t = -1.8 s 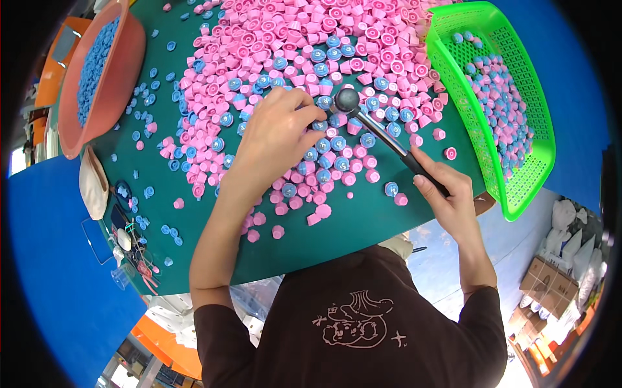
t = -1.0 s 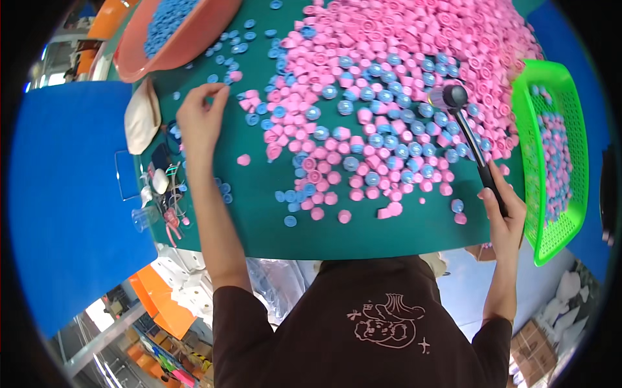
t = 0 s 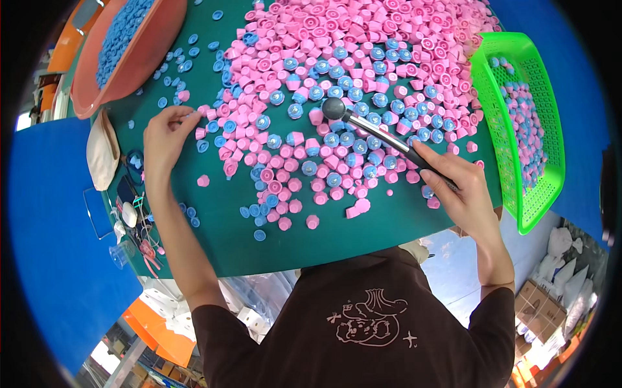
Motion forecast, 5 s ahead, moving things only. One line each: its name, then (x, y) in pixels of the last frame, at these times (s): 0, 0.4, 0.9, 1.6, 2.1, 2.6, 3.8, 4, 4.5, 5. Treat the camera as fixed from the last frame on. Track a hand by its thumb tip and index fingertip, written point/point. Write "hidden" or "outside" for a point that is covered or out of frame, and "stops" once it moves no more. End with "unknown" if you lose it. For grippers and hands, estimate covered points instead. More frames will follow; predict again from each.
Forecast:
small mallet with black handle: (386, 139) (452, 111) (465, 125) (460, 136) (455, 118) (466, 118) (471, 127) (466, 134) (456, 120) (450, 120)
blue plastic cap: hidden (216, 111) (407, 87) (412, 90) (413, 96) stops
blue plastic cap: hidden hidden hidden hidden hidden (211, 72) (434, 82) stops
left hand: (200, 117)/(192, 115) (220, 117)/(213, 104) (407, 97)/(404, 80) (411, 97)/(411, 81) (245, 48)/(238, 46) (212, 74)/(206, 70) (427, 86)/(421, 75) (424, 87)/(417, 76) (359, 29)/(352, 19) (176, 96)/(171, 96)
right hand: (428, 178)/(419, 144) (470, 154)/(471, 125) (475, 166)/(479, 141) (470, 173)/(475, 146) (472, 165)/(475, 137) (478, 160)/(482, 134) (474, 167)/(481, 143) (472, 172)/(479, 147) (471, 165)/(474, 137) (470, 161)/(471, 132)

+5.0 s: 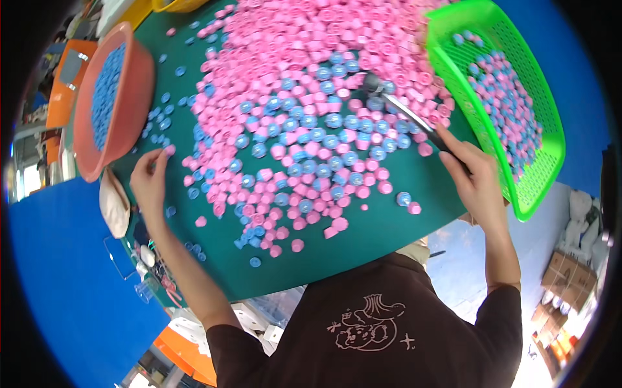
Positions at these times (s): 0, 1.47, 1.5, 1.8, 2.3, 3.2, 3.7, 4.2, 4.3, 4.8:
small mallet with black handle: (416, 118) (423, 115) (426, 115) (430, 116) (426, 120) (425, 118) (430, 111) (428, 112) (429, 115) (405, 107)
blue plastic cap: hidden (193, 97) (216, 87) (369, 85) stops
blue plastic cap: hidden hidden hidden hidden hidden (181, 94) (175, 106) (357, 80) (358, 80) hidden
left hand: (165, 150)/(162, 149) (201, 106)/(193, 99) (225, 98)/(215, 88) (364, 92)/(365, 77) (364, 94)/(365, 75) (182, 95)/(177, 89) (177, 107)/(170, 104) (354, 87)/(352, 72) (358, 87)/(357, 73) (285, 59)/(280, 46)
right hand: (446, 156)/(441, 126) (446, 155)/(445, 124) (446, 155)/(445, 124) (447, 156)/(449, 125) (445, 159)/(446, 128) (451, 161)/(450, 127) (448, 152)/(447, 121) (445, 154)/(446, 123) (446, 154)/(447, 124) (437, 147)/(432, 115)

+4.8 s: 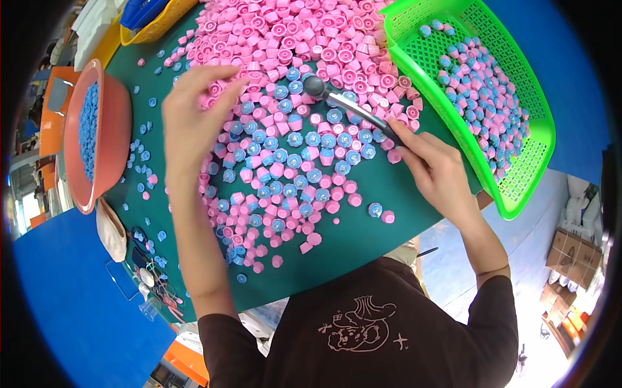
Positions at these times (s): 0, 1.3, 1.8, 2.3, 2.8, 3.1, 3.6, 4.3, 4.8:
small mallet with black handle: (367, 116) (359, 118) (367, 121) (357, 118) (379, 108) (381, 115) (352, 105) (358, 110) (358, 107)
blue plastic cap: hidden hidden (159, 144) (146, 143) (302, 97) (301, 95) hidden hidden hidden
left hand: (237, 88)/(230, 75) (163, 142)/(158, 147) (162, 146)/(156, 145) (152, 144)/(144, 140) (305, 108)/(295, 91) (306, 106)/(294, 91) (151, 137)/(149, 137) (168, 160)/(166, 160) (173, 169)/(166, 163)
right hand: (406, 154)/(396, 121) (396, 152)/(384, 121) (408, 158)/(395, 127) (398, 151)/(383, 119) (408, 148)/(405, 116) (409, 153)/(405, 120) (400, 147)/(391, 115) (395, 148)/(386, 115) (398, 144)/(385, 111)

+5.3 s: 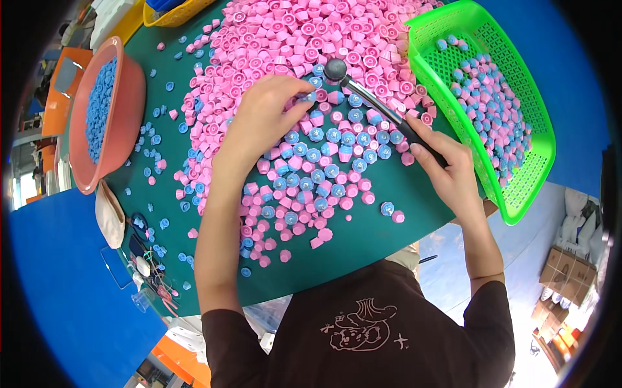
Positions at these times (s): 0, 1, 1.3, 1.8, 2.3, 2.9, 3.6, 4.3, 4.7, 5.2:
small mallet with black handle: (384, 110) (379, 106) (389, 109) (386, 114) (391, 111) (396, 107) (368, 117) (379, 109) (382, 107) (350, 118)
blue plastic cap: hidden hidden hidden (191, 135) (186, 138) (317, 94) hidden hidden hidden hidden
left hand: (306, 108)/(304, 92) (160, 144)/(157, 140) (168, 151)/(165, 147) (189, 142)/(185, 133) (188, 144)/(181, 136) (315, 103)/(308, 86) (270, 90)/(262, 77) (177, 132)/(172, 128) (188, 150)/(184, 148) (190, 150)/(188, 144)
right hand: (413, 149)/(409, 116) (406, 148)/(398, 114) (418, 150)/(412, 119) (414, 151)/(410, 120) (418, 152)/(415, 121) (420, 146)/(416, 116) (406, 153)/(397, 121) (409, 149)/(404, 118) (411, 148)/(407, 116) (394, 152)/(381, 121)

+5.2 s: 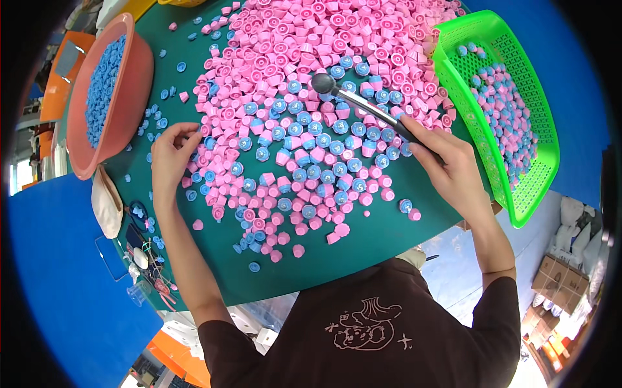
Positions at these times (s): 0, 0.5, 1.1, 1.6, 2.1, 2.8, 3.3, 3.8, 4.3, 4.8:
small mallet with black handle: (376, 113) (359, 103) (380, 91) (384, 106) (378, 110) (368, 116) (382, 115) (469, 94) (394, 117) (413, 117)
blue plastic cap: hidden (192, 120) (314, 116) (310, 94) (307, 94) hidden hidden hidden hidden hidden
left hand: (198, 135)/(196, 129) (195, 123)/(187, 117) (310, 125)/(307, 106) (312, 102)/(304, 85) (310, 103)/(300, 91) (193, 153)/(187, 149) (163, 172)/(158, 169) (178, 177)/(173, 172) (202, 206)/(194, 201) (184, 180)/(179, 178)
right hand: (417, 151)/(407, 118) (407, 137)/(390, 105) (412, 131)/(404, 96) (415, 147)/(410, 114) unknown

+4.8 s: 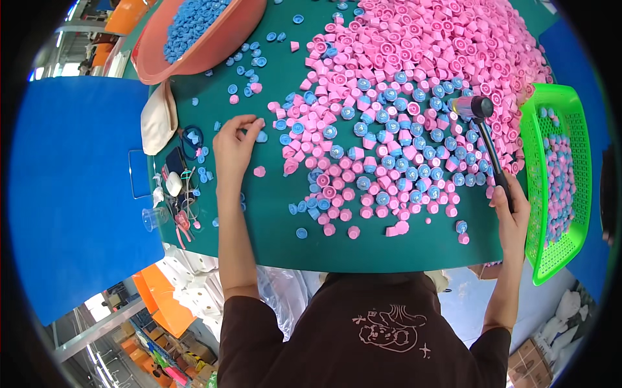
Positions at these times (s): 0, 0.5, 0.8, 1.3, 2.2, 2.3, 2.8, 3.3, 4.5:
small mallet with black handle: (491, 153) (491, 156) (490, 151) (474, 150) (457, 134) (462, 129) (426, 99) (390, 118) (421, 132)
blue plastic cap: hidden (247, 93) (247, 99) (412, 107) hidden hidden hidden hidden hidden
left hand: (260, 123)/(254, 119) (249, 98)/(242, 90) (249, 101)/(240, 92) (407, 116)/(410, 98) (268, 89)/(261, 82) (250, 98)/(243, 90) (279, 113)/(275, 102) (271, 123)/(263, 115) (252, 96)/(245, 92)
right hand: (495, 187)/(498, 167) (493, 190)/(496, 174) (495, 189)/(500, 170) (487, 188)/(491, 166) (480, 180)/(479, 148) (481, 176)/(481, 144) (454, 141)/(446, 108) (435, 157)/(418, 123) (449, 169)/(441, 137)

